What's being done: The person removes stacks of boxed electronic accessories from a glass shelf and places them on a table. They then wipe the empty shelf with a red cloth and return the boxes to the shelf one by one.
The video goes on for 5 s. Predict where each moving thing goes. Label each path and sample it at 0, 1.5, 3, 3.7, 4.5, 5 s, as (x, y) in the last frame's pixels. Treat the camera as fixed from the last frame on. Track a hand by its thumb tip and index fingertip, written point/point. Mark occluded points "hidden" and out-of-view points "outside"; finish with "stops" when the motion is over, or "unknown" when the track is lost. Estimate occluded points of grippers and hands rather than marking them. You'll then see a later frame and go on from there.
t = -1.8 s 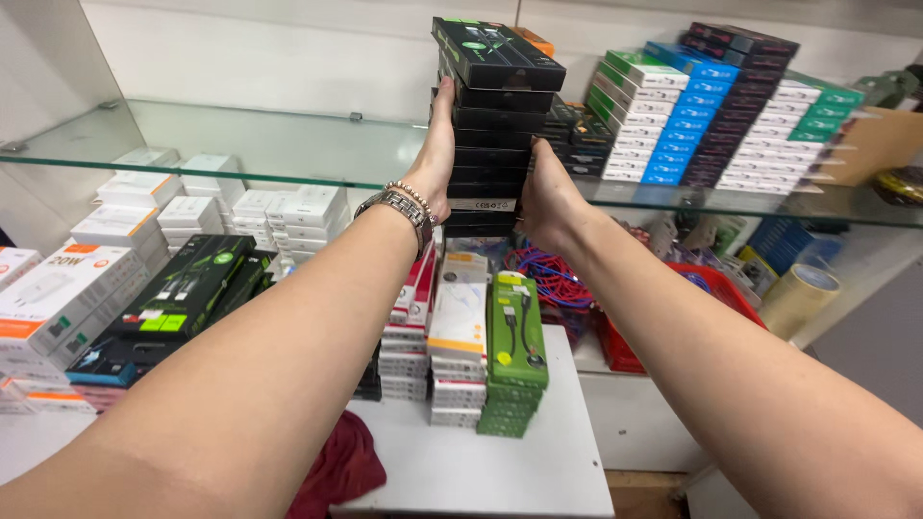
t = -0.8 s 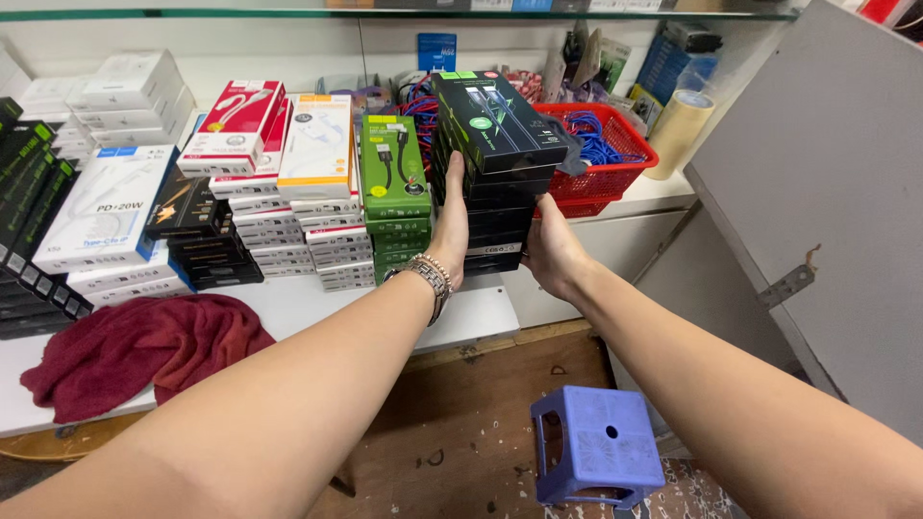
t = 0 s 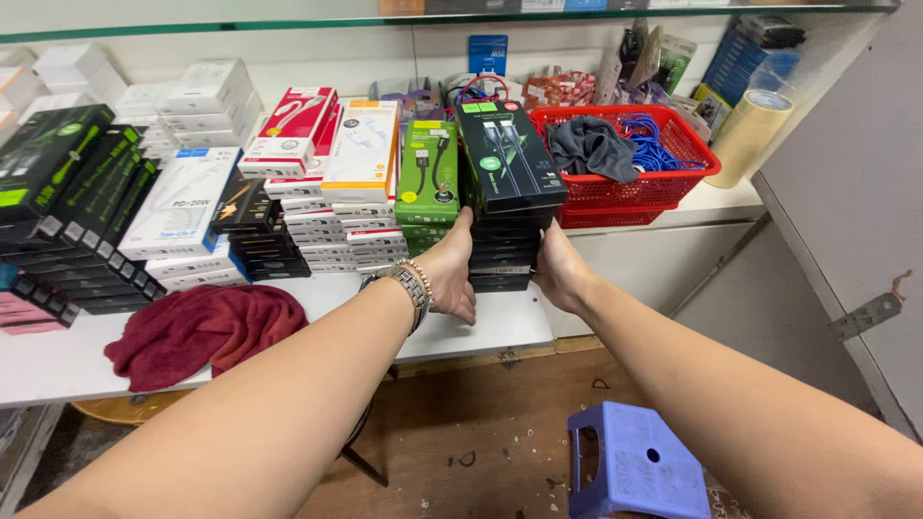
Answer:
stack of black cable boxes: (508, 190) (529, 234) stops
left hand: (468, 210)/(469, 269) outside outside outside outside/(346, 16) (173, 72)/(192, 84)
right hand: (543, 207)/(511, 224) outside outside outside outside/(356, 10) (188, 67)/(187, 85)

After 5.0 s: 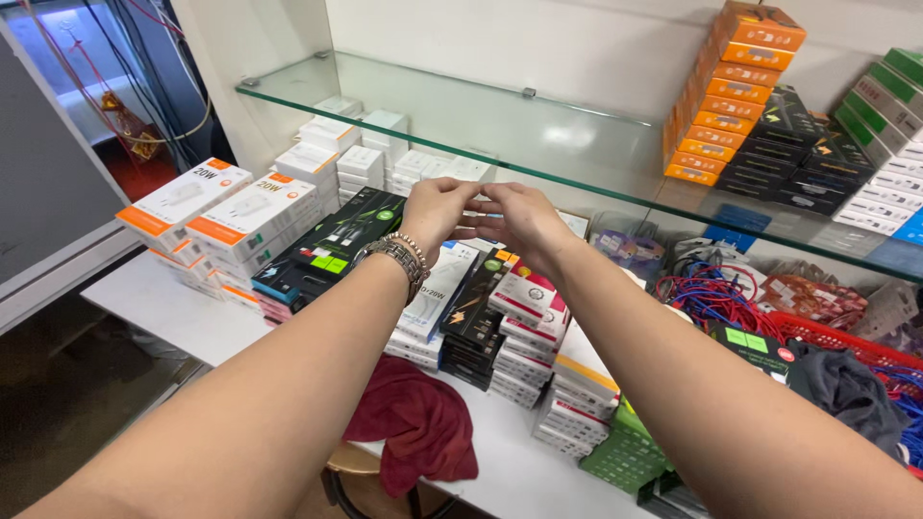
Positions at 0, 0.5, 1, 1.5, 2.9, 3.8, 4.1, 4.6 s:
dark red cloth: (415, 418) (451, 413) (479, 314) (586, 135) (617, 138) (578, 139) (536, 163) (628, 149)
left hand: (475, 185)/(481, 192) (417, 378)/(413, 355) (442, 264)/(454, 276) (514, 116)/(516, 126) (531, 90)/(518, 110) (486, 69)/(477, 72) (513, 73)/(504, 73) (591, 121)/(574, 108)
right hand: (489, 186)/(476, 191) (438, 376)/(460, 367) (463, 286)/(488, 276) (572, 121)/(630, 69) (592, 121)/(614, 100) (550, 126)/(552, 106) (535, 151)/(536, 127) (612, 139)/(626, 119)

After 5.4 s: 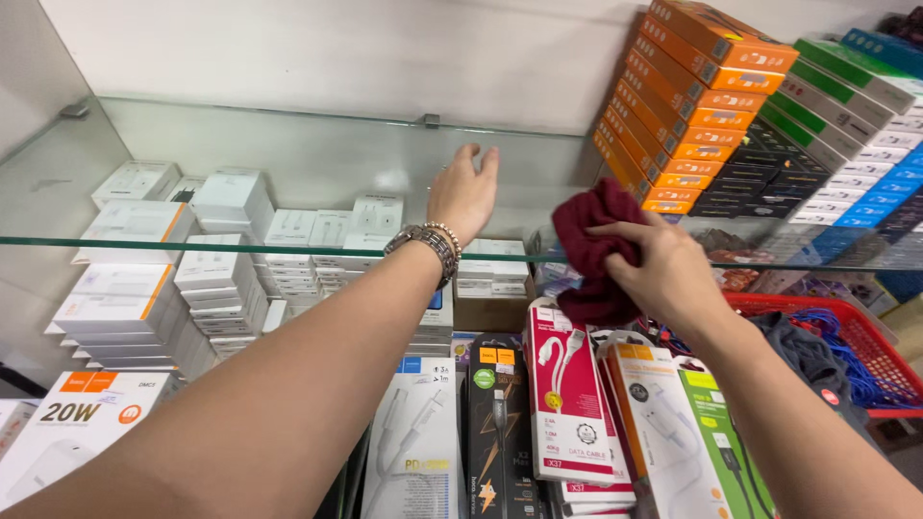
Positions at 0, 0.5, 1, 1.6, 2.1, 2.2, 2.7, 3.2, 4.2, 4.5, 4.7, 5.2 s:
dark red cloth: (597, 248) (502, 220) (519, 155) (350, 148) (248, 125) (206, 137) (111, 240) (107, 102) (291, 144) (374, 152) (426, 159) (522, 153)
left hand: (499, 150)/(480, 149) (494, 154)/(473, 153) (387, 160)/(367, 149) (276, 136)/(262, 131) (93, 131)/(107, 136) (4, 115)/(36, 121) outside (46, 142)/(10, 110) (75, 84)/(107, 91) (265, 99)/(271, 102) (364, 109)/(358, 108) (482, 168)/(460, 151)
right hand: (615, 261)/(602, 232) (516, 212)/(512, 193) (497, 152)/(512, 130) (347, 151)/(346, 117) (228, 135)/(218, 107) (183, 150)/(169, 119) (57, 195)/(64, 172) (115, 117)/(97, 88) (257, 172)/(257, 137) (377, 186)/(359, 146) (414, 184)/(417, 156) (509, 169)/(520, 146)

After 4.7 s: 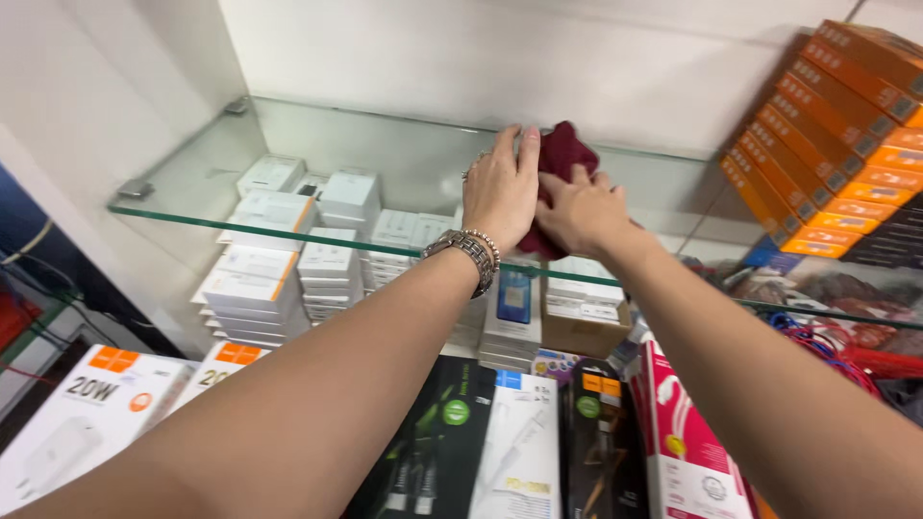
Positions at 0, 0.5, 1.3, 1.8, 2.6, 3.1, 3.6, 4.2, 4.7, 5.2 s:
dark red cloth: (562, 180) (656, 181) (608, 236) (561, 190) (285, 137) (415, 130) (374, 141) (510, 190) (603, 227) (575, 232)
left hand: (533, 131)/(516, 127) (633, 198)/(601, 175) (580, 170)/(553, 167) (451, 177)/(437, 176) (174, 133)/(203, 139) (139, 132)/(176, 137) (206, 118)/(207, 104) (306, 134)/(303, 116) (469, 193)/(452, 169) (540, 198)/(509, 165)
right hand: (549, 203)/(552, 175) (641, 196)/(653, 173) (609, 244)/(607, 203) (534, 208)/(537, 178) (260, 158)/(265, 132) (377, 149)/(384, 122) (351, 156)/(367, 130) (490, 203)/(494, 177) (593, 242)/(589, 208) (576, 241)/(562, 208)

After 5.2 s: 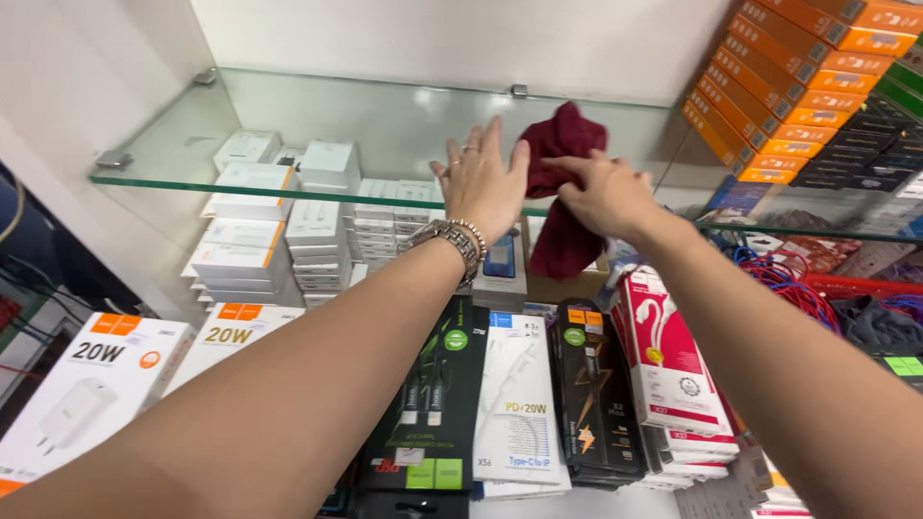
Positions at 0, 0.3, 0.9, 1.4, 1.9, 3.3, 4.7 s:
dark red cloth: (565, 185) (658, 139) (651, 196) (620, 187) (507, 184) (288, 287) (215, 219)
white and orange 20W charger box: (87, 401) (87, 401) (87, 401) (87, 401) (87, 401) (195, 358) (208, 322)
left hand: (529, 149)/(498, 122) (623, 208)/(593, 169) (601, 177)/(584, 168) (556, 160)/(544, 163) (472, 156)/(452, 154) (183, 347)/(92, 333) (105, 249)/(191, 260)
right hand: (566, 193)/(551, 163) (652, 151)/(649, 121) (646, 201)/(657, 175) (604, 196)/(603, 167) (514, 196)/(504, 172) (246, 268)/(250, 235) (119, 300)/(117, 242)

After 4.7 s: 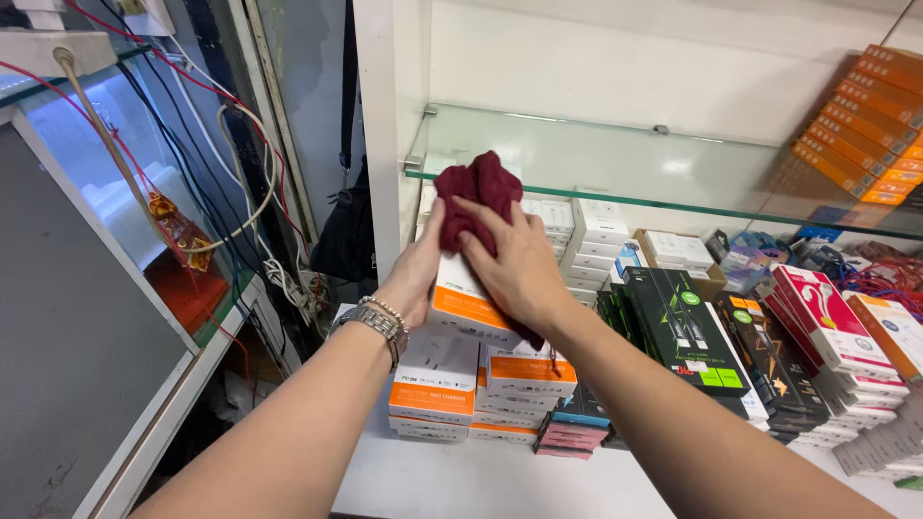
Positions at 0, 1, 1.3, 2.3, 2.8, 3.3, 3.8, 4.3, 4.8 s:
dark red cloth: (482, 202) (569, 198) (488, 200) (529, 327) (529, 327) (529, 327) (529, 327) (529, 327) (517, 303)
white and orange 20W charger box: (464, 281) (497, 216) (431, 196) (489, 214) (456, 108) (444, 107) (439, 108) (453, 113) (453, 113)
left hand: (446, 212)/(472, 230) (486, 186)/(472, 181) (433, 184)/(436, 184) (465, 188)/(467, 193) (462, 128)/(431, 110) (471, 152)/(438, 112) (459, 152)/(431, 115) (484, 168)/(480, 162) (476, 251)/(472, 267)
right hand: (473, 245)/(469, 206) (578, 165)/(561, 166) (500, 245)/(500, 220) (533, 215)/(517, 243) (469, 118)/(471, 131) (457, 116)/(464, 131) (455, 121)/(463, 123) (509, 161)/(513, 150) (525, 327)/(533, 255)

